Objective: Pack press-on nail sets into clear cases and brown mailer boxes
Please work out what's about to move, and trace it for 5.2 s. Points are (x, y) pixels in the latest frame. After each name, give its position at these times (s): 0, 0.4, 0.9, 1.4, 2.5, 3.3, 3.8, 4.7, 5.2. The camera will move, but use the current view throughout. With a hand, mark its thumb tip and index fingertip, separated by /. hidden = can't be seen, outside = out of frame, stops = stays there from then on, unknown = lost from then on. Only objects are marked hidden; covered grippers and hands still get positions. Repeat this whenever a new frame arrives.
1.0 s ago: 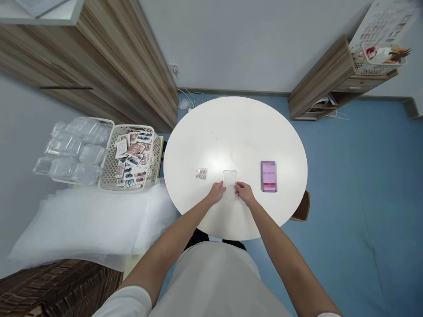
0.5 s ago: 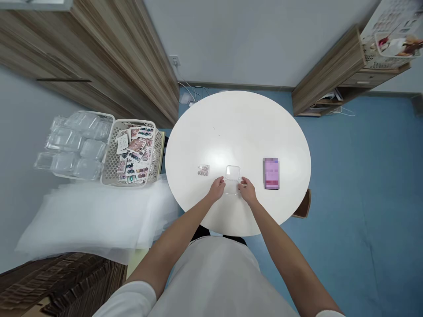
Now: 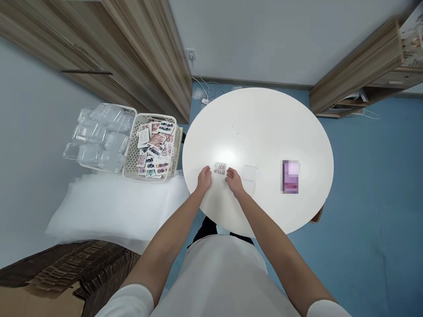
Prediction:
clear hinged plastic case: (249, 180) (249, 180) (249, 180) (253, 180) (271, 218) (271, 223) (270, 227) (270, 234) (273, 235)
card of press-on nails: (220, 168) (220, 169) (233, 184) (257, 192) (264, 210) (265, 215) (264, 221) (262, 223) (265, 220)
left hand: (210, 172)/(209, 167) (213, 173)/(212, 168) (226, 183)/(227, 181) (242, 190)/(242, 185) (259, 217)/(254, 207) (259, 224)/(253, 211) (255, 226)/(252, 215) (252, 220)/(253, 208) (253, 220)/(256, 210)
right hand: (226, 180)/(228, 168) (224, 179)/(228, 168) (241, 185)/(242, 182) (265, 196)/(265, 191) (276, 214)/(276, 207) (279, 221)/(272, 215) (283, 209)/(274, 202) (283, 225)/(277, 214) (282, 226)/(277, 215)

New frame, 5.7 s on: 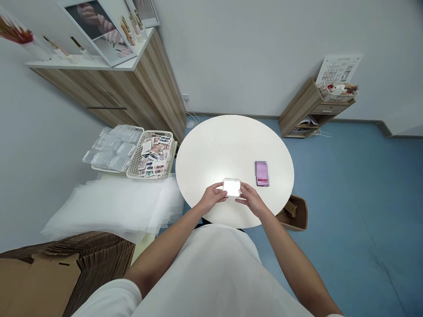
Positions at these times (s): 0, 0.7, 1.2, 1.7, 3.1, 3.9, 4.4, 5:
clear hinged plastic case: (231, 187) (232, 187) (229, 183) (218, 178) (206, 172) stops
card of press-on nails: hidden hidden (229, 184) (218, 178) hidden (206, 172) stops
white foam wrap sheet: hidden hidden hidden hidden hidden (91, 213) (84, 212) (205, 197)
left hand: (227, 193)/(225, 184) (227, 194)/(223, 202) (224, 189)/(221, 198) (212, 182)/(210, 176) (185, 201)/(184, 197) (142, 208)/(147, 205) (144, 209)/(142, 198) (180, 188)/(159, 187)
right hand: (241, 188)/(237, 183) (239, 193)/(238, 191) (238, 189)/(238, 182) (221, 187)/(225, 176) (199, 186)/(196, 185) (155, 197)/(159, 193) (140, 191)/(140, 190) (238, 188)/(239, 186)

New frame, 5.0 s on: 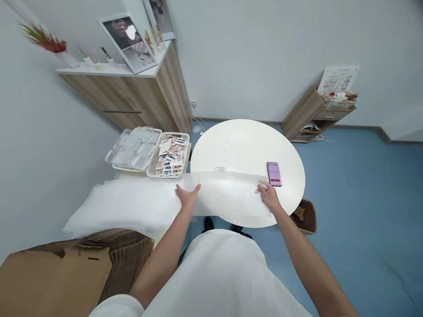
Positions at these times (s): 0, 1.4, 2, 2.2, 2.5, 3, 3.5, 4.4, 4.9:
clear hinged plastic case: (220, 170) (220, 170) (220, 170) (220, 170) (220, 170) (220, 170) (218, 174) (231, 181) (244, 195)
card of press-on nails: (220, 173) (220, 173) (220, 173) (220, 173) (220, 173) (220, 173) (217, 174) (231, 182) (243, 195)
white foam wrap sheet: (226, 194) (244, 204) (238, 204) (236, 203) (237, 183) (242, 185) stops
left hand: (200, 186)/(178, 186) (229, 209)/(231, 200) (228, 212)/(231, 201) (227, 213)/(232, 201) (238, 196)/(239, 183) (236, 197)/(241, 186) (218, 178)/(212, 171) (223, 187)/(225, 182) (238, 202)/(241, 202)
right hand: (258, 185)/(257, 184) (267, 209)/(268, 200) (250, 191)/(245, 185) (249, 193)/(246, 192) (256, 181)/(256, 181) (252, 190)/(249, 183) (231, 181)/(229, 175) (237, 190)/(237, 180) (253, 205)/(249, 195)

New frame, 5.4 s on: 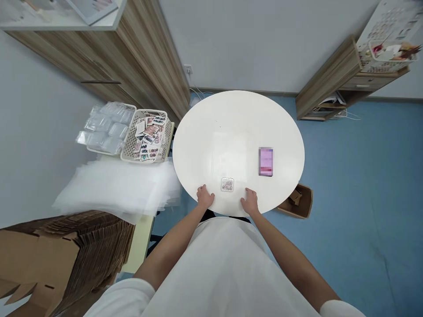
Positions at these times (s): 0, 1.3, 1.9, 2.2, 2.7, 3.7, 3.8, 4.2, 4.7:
white foam wrap sheet: (229, 173) (233, 167) (230, 165) (229, 164) (232, 164) (226, 169) (226, 170) (224, 174) (224, 175)
left hand: (213, 194)/(208, 186) (223, 192)/(230, 191) (222, 186)/(227, 185) (222, 197)/(229, 193) (221, 194)/(225, 188) (221, 187)/(222, 181) (220, 185)/(221, 182) (221, 192)/(222, 183) (219, 196)/(223, 184)
right hand: (243, 199)/(245, 189) (243, 194)/(241, 194) (232, 200)/(227, 194) (232, 196)/(227, 191) (231, 195)/(228, 188) (232, 188)/(230, 184) (231, 187)/(231, 183) (228, 185)/(228, 184) (227, 200)/(225, 189)

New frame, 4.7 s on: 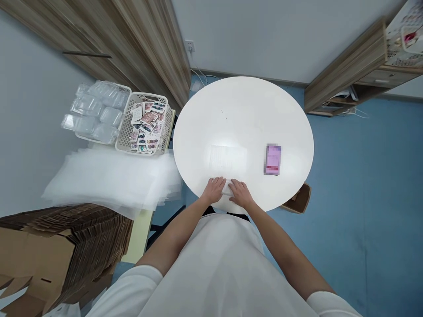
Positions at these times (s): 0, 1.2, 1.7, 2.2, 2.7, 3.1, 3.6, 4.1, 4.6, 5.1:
white foam wrap sheet: (227, 170) (228, 169) (227, 171) (226, 171) (226, 171) (228, 172) (227, 165) (222, 163) (222, 163) (228, 163)
left hand: (222, 193)/(227, 180) (220, 182)/(226, 173) (219, 185)/(225, 174) (220, 184)/(225, 174) (224, 191)/(227, 178) (219, 186)/(227, 177) (226, 185)/(229, 172) (216, 183)/(213, 174) (216, 171)/(207, 168) (225, 182)/(228, 173)
right hand: (230, 197)/(228, 185) (230, 182)/(230, 175) (231, 187)/(229, 179) (231, 187)/(229, 180) (230, 188)/(231, 179) (236, 194)/(238, 193) (238, 175)/(240, 173) (232, 176)/(227, 172) stops

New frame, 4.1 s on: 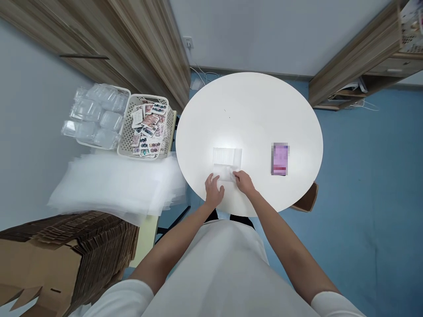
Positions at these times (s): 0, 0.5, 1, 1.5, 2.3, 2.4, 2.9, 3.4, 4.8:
white foam wrap sheet: (227, 165) (227, 165) (233, 165) (233, 165) (234, 165) (235, 165) (234, 166) (233, 176) (233, 169)
left hand: (221, 186)/(218, 177) (221, 173)/(211, 171) (231, 184)/(233, 176) (225, 185)/(234, 176) (222, 182)/(234, 174) (222, 182)/(234, 174) (226, 184)/(233, 174) (226, 187)/(233, 184) (229, 170)/(228, 161)
right hand: (237, 178)/(233, 174) (235, 180)/(233, 174) (236, 178)/(234, 173) (238, 185)/(232, 176) (240, 185)/(232, 179) (239, 184)/(231, 179) (239, 181)/(232, 179) (235, 194)/(233, 186) (238, 169)/(238, 164)

